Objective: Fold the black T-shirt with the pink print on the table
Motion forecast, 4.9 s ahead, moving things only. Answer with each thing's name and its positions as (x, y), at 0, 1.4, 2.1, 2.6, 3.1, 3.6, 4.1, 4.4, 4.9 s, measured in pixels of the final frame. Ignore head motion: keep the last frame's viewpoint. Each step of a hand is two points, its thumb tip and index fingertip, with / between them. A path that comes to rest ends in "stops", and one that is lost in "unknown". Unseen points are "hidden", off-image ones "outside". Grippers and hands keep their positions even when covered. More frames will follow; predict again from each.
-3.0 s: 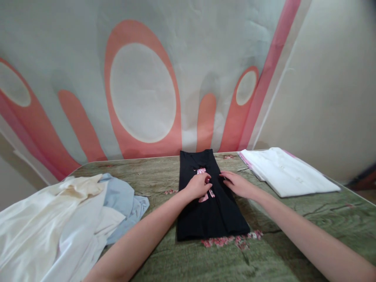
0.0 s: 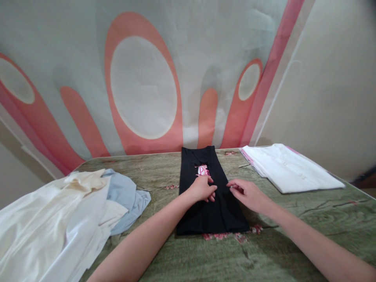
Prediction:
left hand: (216, 188)/(216, 184) (212, 190)/(213, 179) (211, 179)/(208, 172) (211, 164)/(205, 161) (208, 164)/(207, 159) (208, 165)/(207, 159) (217, 189)/(214, 171) (219, 194)/(216, 175) (216, 197)/(220, 181)
right hand: (232, 189)/(227, 188) (229, 188)/(223, 180) (224, 197)/(219, 184) (223, 198)/(219, 184) (224, 197)/(218, 183) (220, 204)/(213, 188) (231, 186)/(222, 179) (231, 186)/(221, 179) (206, 163)/(206, 156)

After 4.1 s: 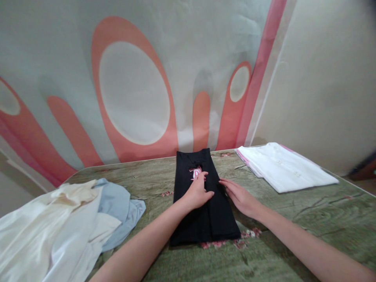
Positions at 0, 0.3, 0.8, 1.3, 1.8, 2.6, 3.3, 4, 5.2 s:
black T-shirt with pink print: (200, 193) (201, 192) (201, 193) (202, 188) (201, 187) (202, 189) (201, 191) (203, 192) (206, 187)
left hand: (214, 193)/(209, 175) (215, 199)/(212, 179) (213, 202)/(216, 185) (213, 197)/(216, 193) (212, 201)/(215, 196) (214, 204)/(216, 202) (216, 212)/(215, 198) (200, 194)/(197, 181) (188, 171)/(195, 168)
right hand: (227, 189)/(218, 182) (227, 190)/(217, 182) (202, 167)/(202, 159) (199, 163)/(201, 156) (211, 178)/(209, 169) (231, 221)/(221, 198) (231, 219)/(221, 199) (204, 190)/(202, 176) (217, 214)/(222, 216)

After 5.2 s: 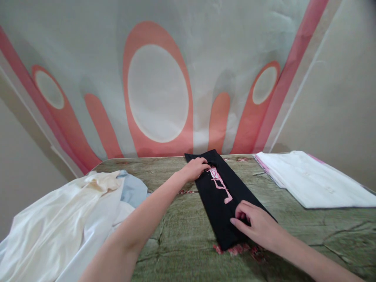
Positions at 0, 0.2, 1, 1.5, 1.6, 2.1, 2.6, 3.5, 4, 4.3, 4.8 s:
black T-shirt with pink print: (222, 190) (223, 190) (224, 189) (225, 189) (224, 189) (224, 190) (224, 190) (226, 187) (228, 195) stops
left hand: (204, 171)/(210, 170) (208, 169)/(210, 170) (210, 166)/(209, 166) (210, 168)/(211, 168) (210, 170)/(213, 169) (225, 201)/(218, 184) (225, 203)/(219, 186) (245, 243)/(246, 215) (225, 250)/(229, 220) (227, 212)/(228, 198) unknown
right hand: (234, 220)/(239, 222) (231, 220)/(241, 226) (239, 219)/(246, 222) (242, 219)/(244, 217) (243, 219)/(244, 216) (242, 220)/(243, 217) (244, 218)/(245, 221) (256, 211)/(249, 206) (249, 238)/(243, 232) (242, 243)/(236, 236) (241, 237)/(237, 242)

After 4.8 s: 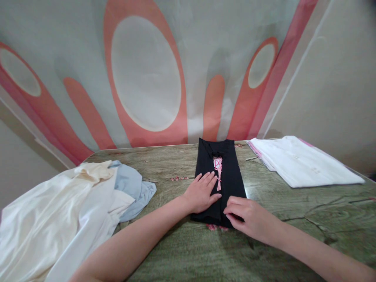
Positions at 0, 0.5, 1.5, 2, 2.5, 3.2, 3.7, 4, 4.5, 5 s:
black T-shirt with pink print: (219, 179) (218, 179) (219, 180) (219, 180) (217, 185) stops
right hand: (230, 215)/(226, 220) (231, 218)/(226, 221) (216, 209)/(216, 210) (219, 202)/(213, 202) (221, 187)/(216, 172) (206, 153)/(207, 154) (209, 150)/(210, 151) (229, 148)/(229, 147) (213, 152)/(212, 148) (212, 148)/(213, 148)

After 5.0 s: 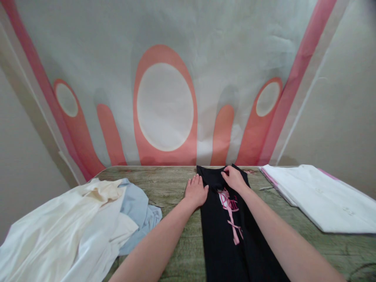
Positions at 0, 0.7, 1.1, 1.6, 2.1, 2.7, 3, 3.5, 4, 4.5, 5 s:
right hand: (224, 172)/(224, 172) (227, 175)/(226, 171) (215, 178)/(213, 180) (226, 190)/(214, 187) (228, 190)/(219, 192) (235, 174)/(231, 172) (245, 176)/(248, 175) (241, 178)/(243, 173) (227, 171)/(227, 164) (224, 174)/(221, 167) (239, 173)/(233, 168)

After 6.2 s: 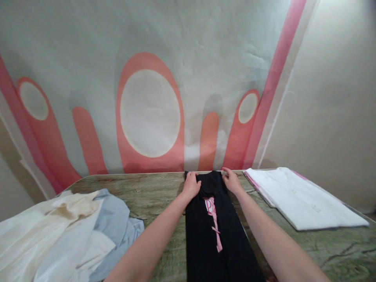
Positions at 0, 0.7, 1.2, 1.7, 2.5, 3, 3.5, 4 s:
left hand: (199, 181)/(199, 176) (199, 177)/(200, 171) (199, 180)/(200, 175) (192, 177)/(196, 170) (191, 180)/(189, 177) (191, 177)/(187, 168) (189, 174)/(187, 168) (185, 176)/(185, 168)
right hand: (224, 177)/(222, 169) (217, 169)/(215, 170) (215, 168)/(217, 170) (207, 190)/(205, 181) (214, 179)/(216, 173) (215, 173)/(218, 169) (218, 172)/(218, 168) (223, 168)/(221, 166)

